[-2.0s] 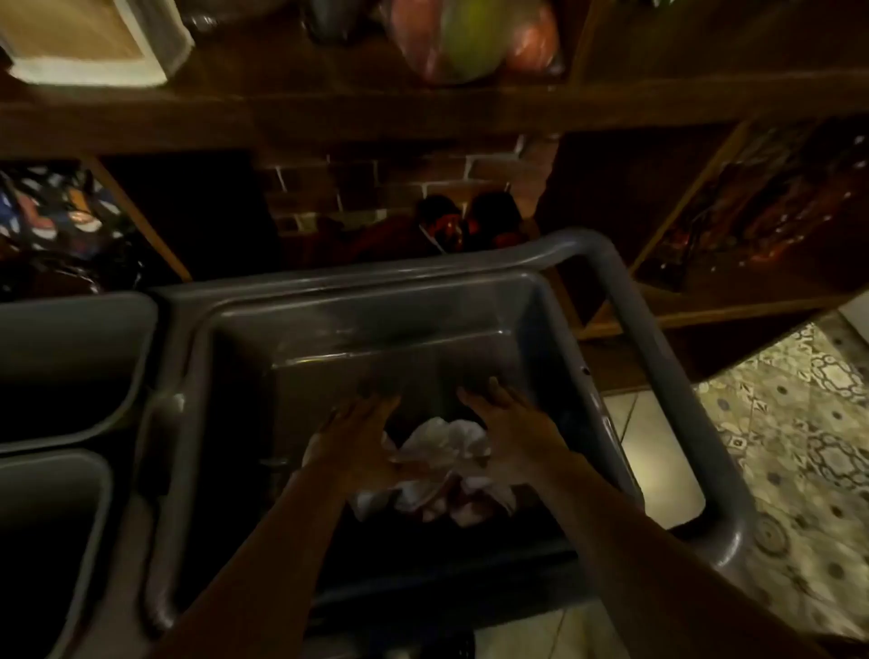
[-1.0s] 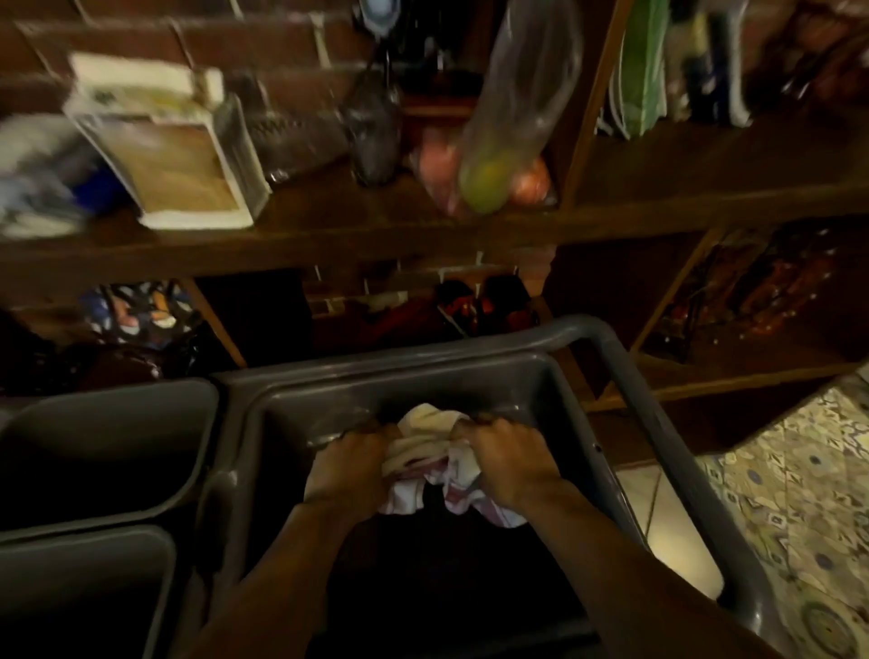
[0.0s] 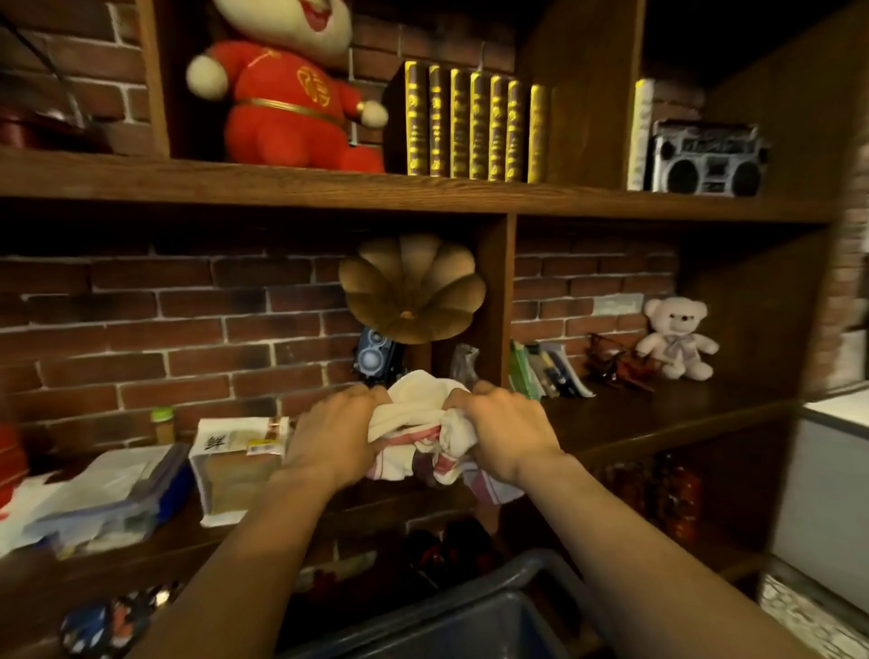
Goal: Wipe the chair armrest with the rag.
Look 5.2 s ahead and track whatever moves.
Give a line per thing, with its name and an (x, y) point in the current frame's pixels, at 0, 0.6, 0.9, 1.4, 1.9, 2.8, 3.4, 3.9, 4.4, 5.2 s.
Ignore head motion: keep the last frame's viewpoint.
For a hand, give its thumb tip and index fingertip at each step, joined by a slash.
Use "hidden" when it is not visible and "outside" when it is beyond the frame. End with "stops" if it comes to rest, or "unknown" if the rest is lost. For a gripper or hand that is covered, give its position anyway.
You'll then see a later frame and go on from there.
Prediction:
white rag with pink stripes: (422, 429) (842, 457) outside outside outside outside outside outside outside outside
left hand: (388, 444)/(392, 409) (784, 460)/(789, 424) outside outside outside outside outside outside outside outside
right hand: (466, 439)/(446, 402) outside outside unknown

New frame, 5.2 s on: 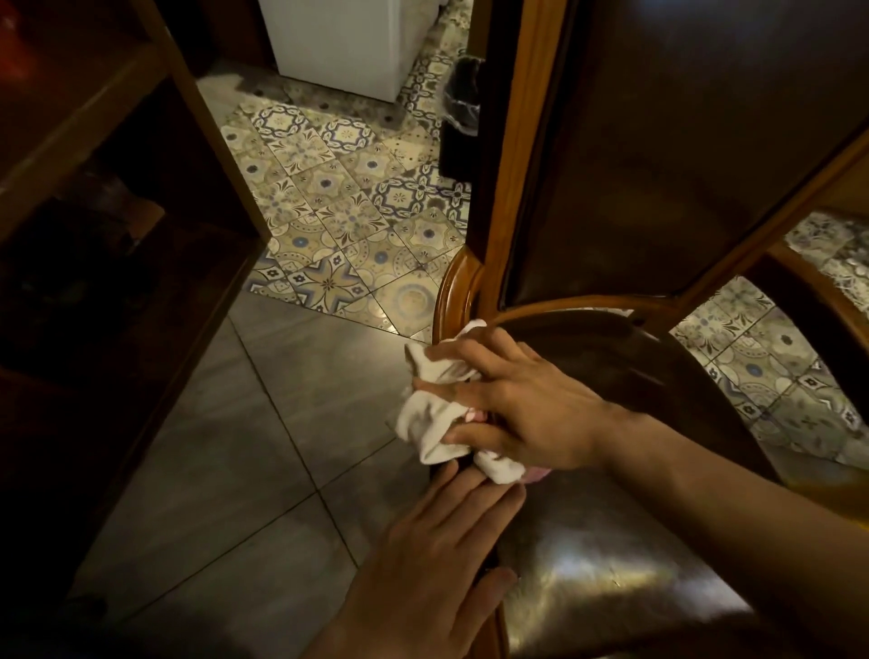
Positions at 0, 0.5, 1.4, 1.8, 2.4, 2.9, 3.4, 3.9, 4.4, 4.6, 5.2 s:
white rag with pink stripes: (445, 408) (438, 310) (444, 442) (475, 545) outside hidden outside outside outside outside outside
left hand: (514, 570)/(523, 486) (508, 581)/(519, 498) (496, 598)/(508, 543) (505, 600)/(494, 440) (830, 590)/outside unknown
right hand: (445, 430)/(416, 380) (440, 303)/(431, 274) (448, 458)/(420, 399) (483, 554)/(467, 468) outside unknown

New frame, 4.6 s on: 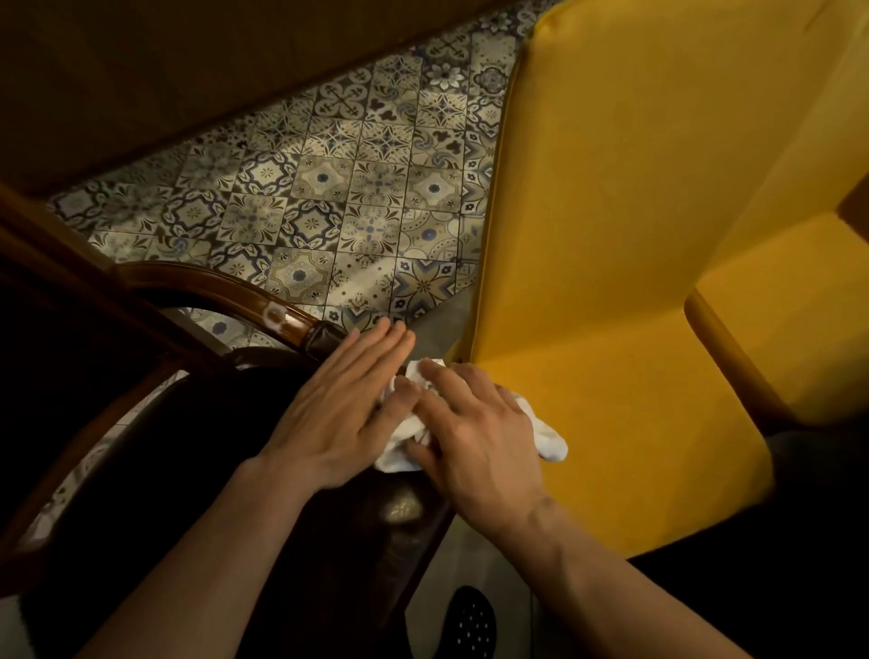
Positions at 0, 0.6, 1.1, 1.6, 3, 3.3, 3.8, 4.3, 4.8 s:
white rag with pink stripes: (441, 421) (495, 478) (450, 432) (437, 430) (282, 343) (216, 307) (253, 330) (290, 350) (352, 359)
left hand: (415, 381)/(413, 325) (399, 379)/(405, 327) (398, 378)/(409, 328) (402, 377)/(410, 325) (410, 385)/(403, 325) (412, 381)/(408, 325) (409, 385)/(404, 322) (418, 389)/(403, 326) (391, 423)/(392, 402)
right hand: (407, 448)/(409, 391) (496, 487)/(489, 432) (421, 423)/(419, 396) (416, 439)/(432, 380) (284, 338)/(256, 317) (208, 301)/(187, 281) (249, 324)/(226, 306) (290, 342)/(261, 325) (345, 349)/(334, 322)

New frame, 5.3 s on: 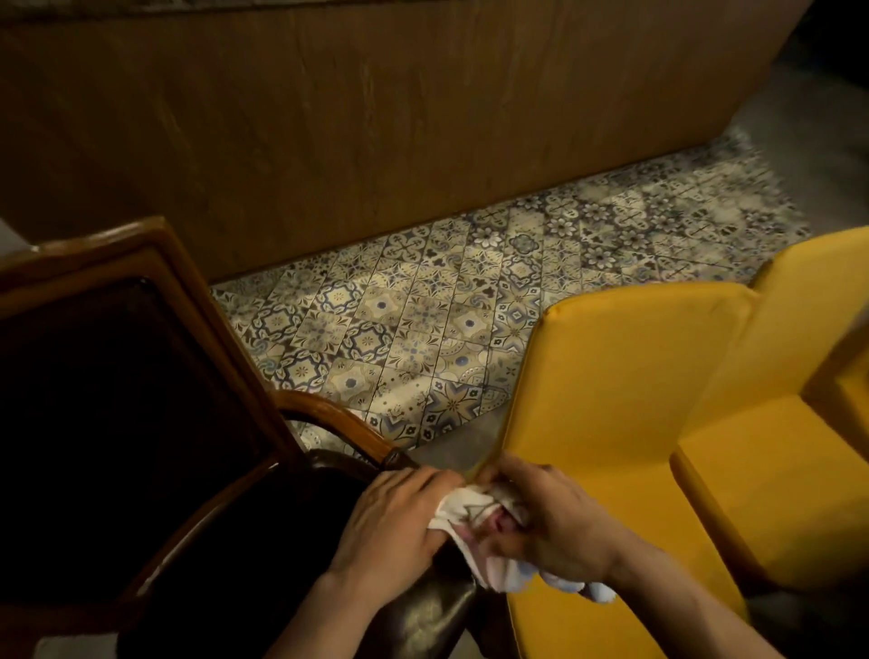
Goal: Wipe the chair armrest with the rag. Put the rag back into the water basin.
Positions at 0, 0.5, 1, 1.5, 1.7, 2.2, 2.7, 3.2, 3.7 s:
white rag with pink stripes: (486, 533) (482, 492) (413, 437) outside hidden hidden hidden hidden hidden
left hand: (448, 531)/(468, 480) (409, 469)/(433, 415) (326, 414)/(351, 318) unknown
right hand: (478, 544)/(478, 486) (546, 498)/(563, 456) (511, 422)/(516, 375) outside unknown

